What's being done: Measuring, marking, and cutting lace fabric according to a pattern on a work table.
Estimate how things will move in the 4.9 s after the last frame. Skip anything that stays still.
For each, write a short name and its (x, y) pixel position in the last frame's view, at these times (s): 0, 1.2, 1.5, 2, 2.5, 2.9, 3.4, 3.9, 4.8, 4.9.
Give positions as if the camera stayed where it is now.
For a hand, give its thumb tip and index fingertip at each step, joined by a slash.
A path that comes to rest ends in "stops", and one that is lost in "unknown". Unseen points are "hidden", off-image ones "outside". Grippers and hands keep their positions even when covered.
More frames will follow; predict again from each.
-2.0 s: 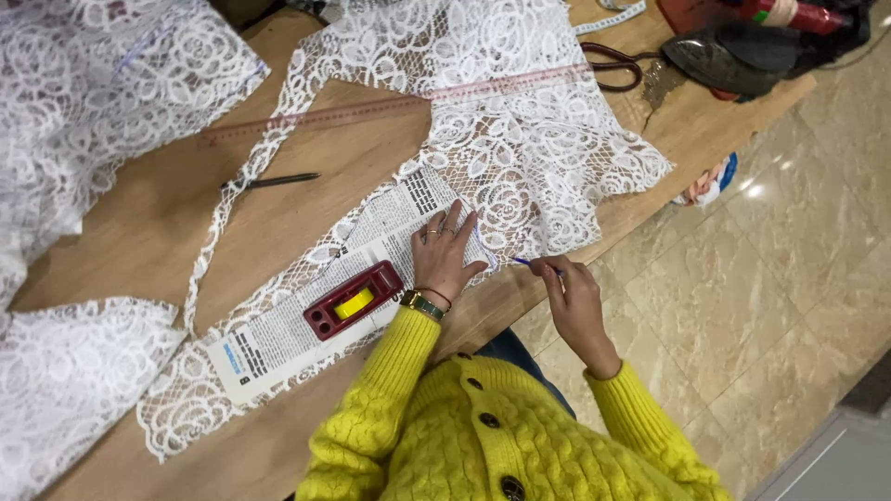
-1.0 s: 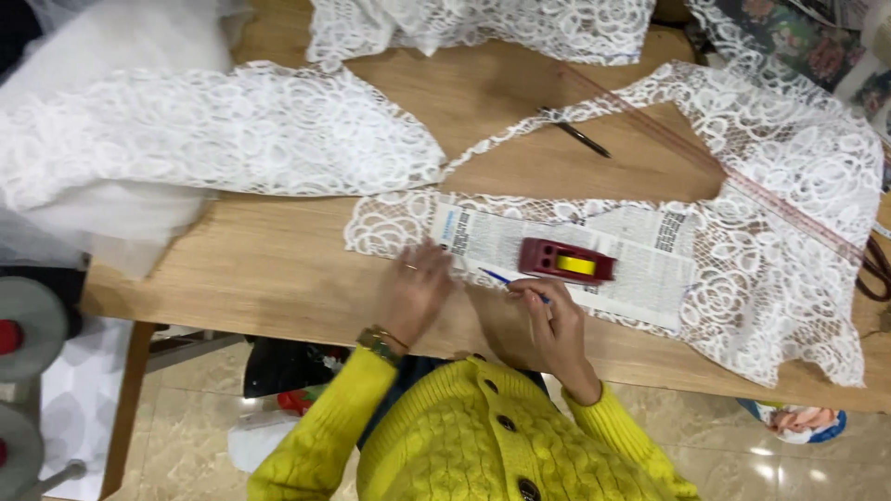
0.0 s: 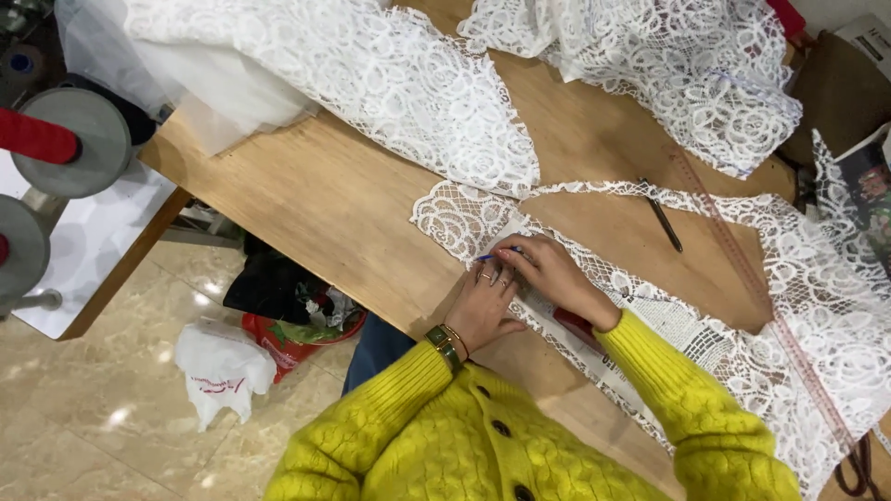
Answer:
blue pen: (500, 253) (516, 235) (527, 223) (533, 216) (535, 212) (543, 208) (534, 206) (534, 196) (494, 293) (490, 289)
left hand: (525, 328)/(516, 278) (532, 314)/(513, 268) (530, 314)/(514, 268) (533, 314)/(513, 267) (530, 312)/(513, 263) (533, 310)/(518, 241) (534, 308)/(519, 238) (531, 309)/(517, 238) (480, 264)/(514, 240) (480, 264)/(513, 240)
right hand: (500, 254)/(491, 251) (517, 234)/(510, 233) (529, 222)/(522, 221) (539, 213)/(530, 211) (538, 211)/(531, 209) (544, 209)/(538, 206) (529, 201)/(529, 208) (527, 192)/(526, 194) (495, 303)/(489, 289) (490, 300)/(486, 287)

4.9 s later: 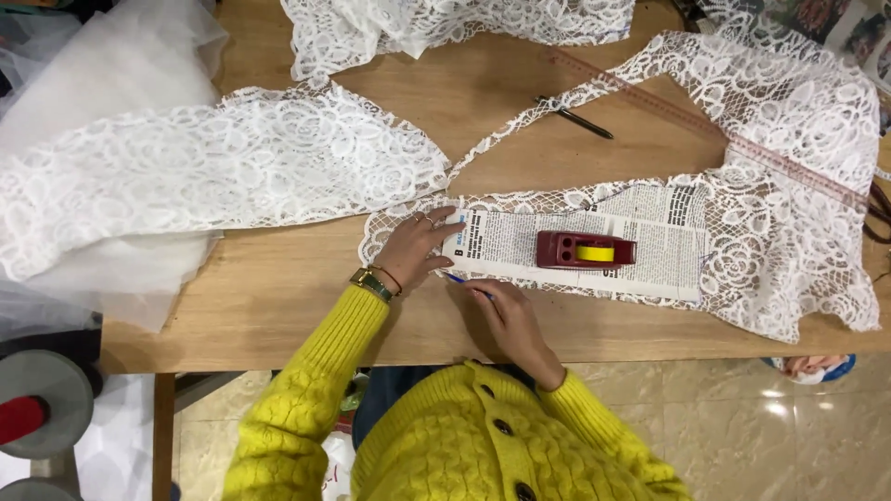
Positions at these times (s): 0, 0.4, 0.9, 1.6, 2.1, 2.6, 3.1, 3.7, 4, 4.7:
blue pen: (468, 285) (470, 280) (463, 282) (544, 301) (532, 293) (542, 294) (657, 318) (736, 334) (700, 323) (701, 314)
left hand: (450, 264)/(464, 226) (449, 265)/(462, 228) (450, 266)/(463, 228) (499, 273)/(499, 262) (510, 275)/(503, 260) (511, 275)/(503, 260) (541, 277)/(536, 272) (667, 310)/(665, 303) (648, 293)/(658, 290) (649, 293)/(661, 284)
right hand: (474, 295)/(463, 285) (480, 290)/(469, 283) (470, 288)/(459, 281) (550, 310)/(543, 300) (542, 304)/(533, 294) (548, 304)/(540, 296) (667, 329)/(657, 319) (749, 342)/(734, 333) (707, 327)/(698, 319) (701, 321)/(695, 315)

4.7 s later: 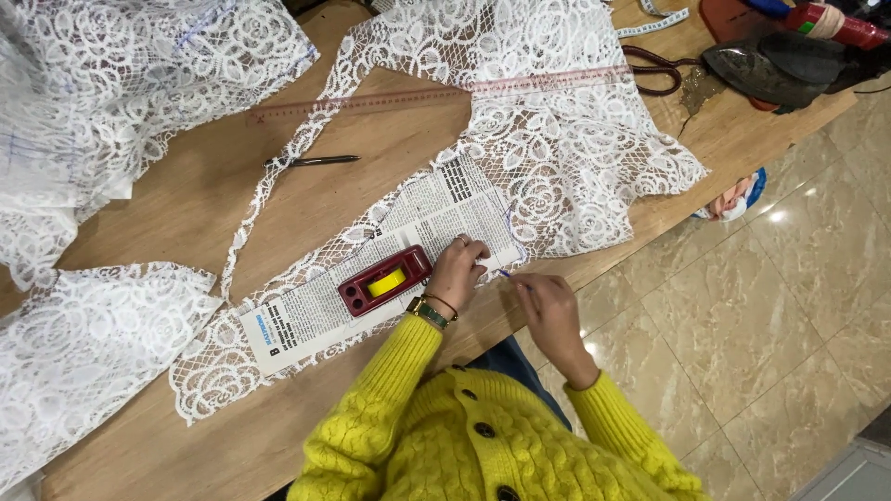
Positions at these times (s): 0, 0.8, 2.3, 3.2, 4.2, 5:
blue pen: (515, 278) (552, 125) (626, 74) (674, 207) (452, 272) (548, 261)
red tape dispenser with yellow tape: (384, 281) (387, 280) (244, 177) (186, 198) stops
newspaper pattern piece: (380, 267) (380, 267) (380, 267) (381, 278) outside outside
clear pink ruler: (440, 93) (440, 93) (526, 88) (490, 164) (365, 319) (336, 334)
left hand: (484, 270)/(486, 258) (432, 301)/(434, 262) (246, 201)/(210, 164) (366, 271)/(352, 259) (211, 418)/(196, 400) (178, 425)/(135, 427)
right hand: (518, 285)/(512, 281) (551, 128)/(544, 120) (621, 103)/(614, 82) (645, 224)/(648, 199) (446, 291)/(429, 271) (536, 261)/(535, 242)

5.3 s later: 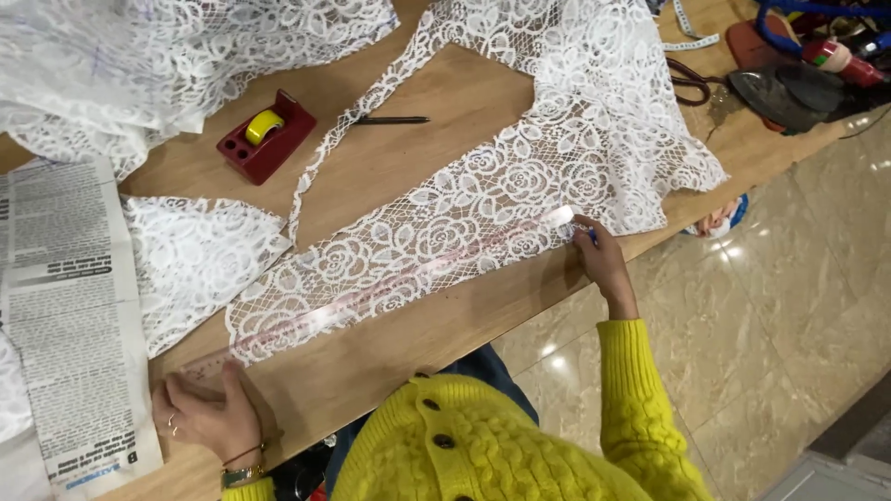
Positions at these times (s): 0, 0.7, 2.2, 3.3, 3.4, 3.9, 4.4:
blue pen: (593, 235) (597, 243) (591, 248) (436, 314) (380, 332) (345, 336) (470, 286)
clear pink ruler: (379, 292) (387, 290) (399, 287) (392, 284) stops
left hand: (230, 364)/(167, 374) (227, 349)/(184, 353) (366, 300)/(410, 285) (427, 282)/(393, 272) (420, 285)/(392, 272) (392, 306)/(404, 274) (372, 302)/(422, 282)
right hand: (581, 233)/(573, 219) (584, 239)/(580, 225) (575, 243)/(579, 226) (450, 286)/(432, 289) (387, 338)/(369, 336) (347, 346)/(330, 342) (470, 309)/(459, 301)

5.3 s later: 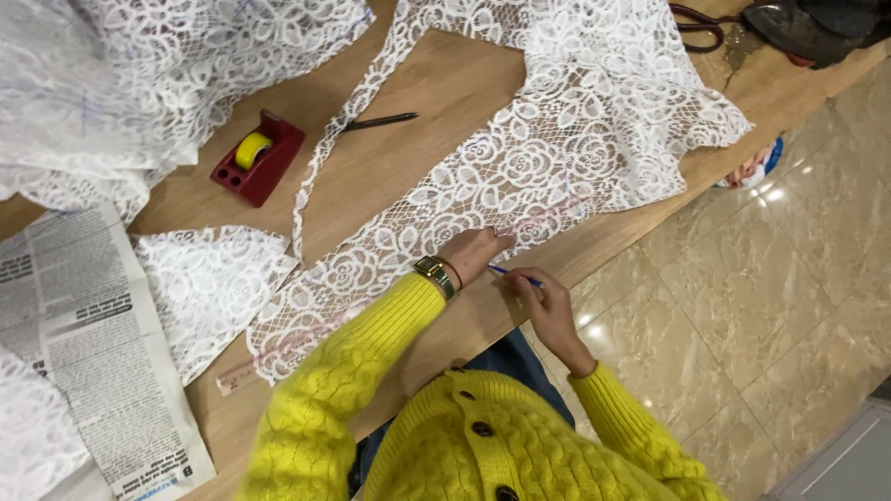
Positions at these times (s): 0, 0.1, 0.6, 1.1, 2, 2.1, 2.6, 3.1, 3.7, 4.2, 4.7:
blue pen: (517, 276) (515, 274) (523, 264) (579, 243) (558, 256) (581, 250) (612, 230) (643, 209) (642, 149) (493, 43) outside
clear pink ruler: (406, 289) (405, 291) (402, 291) (395, 295) (393, 297) (392, 299) (396, 319) (395, 341) (412, 166) (334, 101) (321, 70)
left hand: (478, 256)/(501, 255) (489, 250)/(513, 249) (496, 247)/(527, 242) (519, 237)/(534, 237) (534, 228)/(565, 214) (521, 227)/(544, 211) (492, 267)/(491, 259) (555, 279)/(550, 275) (483, 297)/(479, 283) (445, 341)/(422, 334) (445, 341)/(420, 328)
right hand: (516, 277)/(504, 275) (513, 276)/(501, 275) (508, 277)/(507, 277) (585, 245)/(571, 243) (553, 258)/(546, 256) (573, 255)/(567, 251) (673, 179)/(652, 176) (586, 260)/(581, 252) (608, 153)/(613, 155) (466, 55)/(475, 63) (420, 31)/(420, 9)

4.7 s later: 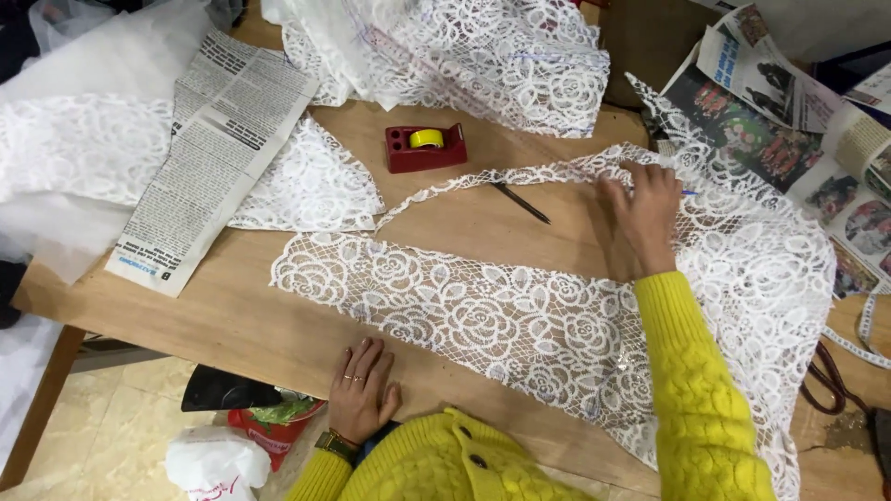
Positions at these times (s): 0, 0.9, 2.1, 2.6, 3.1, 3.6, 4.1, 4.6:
blue pen: (679, 192) hidden (392, 138) stops
red tape dispenser with yellow tape: (426, 146) (404, 146) (421, 145) stops
large tailor's scissors: (838, 390) (838, 390) (838, 390) (853, 400) outside outside outside outside
left hand: (397, 383)/(391, 355) (293, 338)/(282, 321) unknown
right hand: (606, 176)/(621, 162) (418, 140)/(409, 153) (814, 403)/(835, 393) (825, 387)/(838, 359) outside outside outside outside/(584, 495)

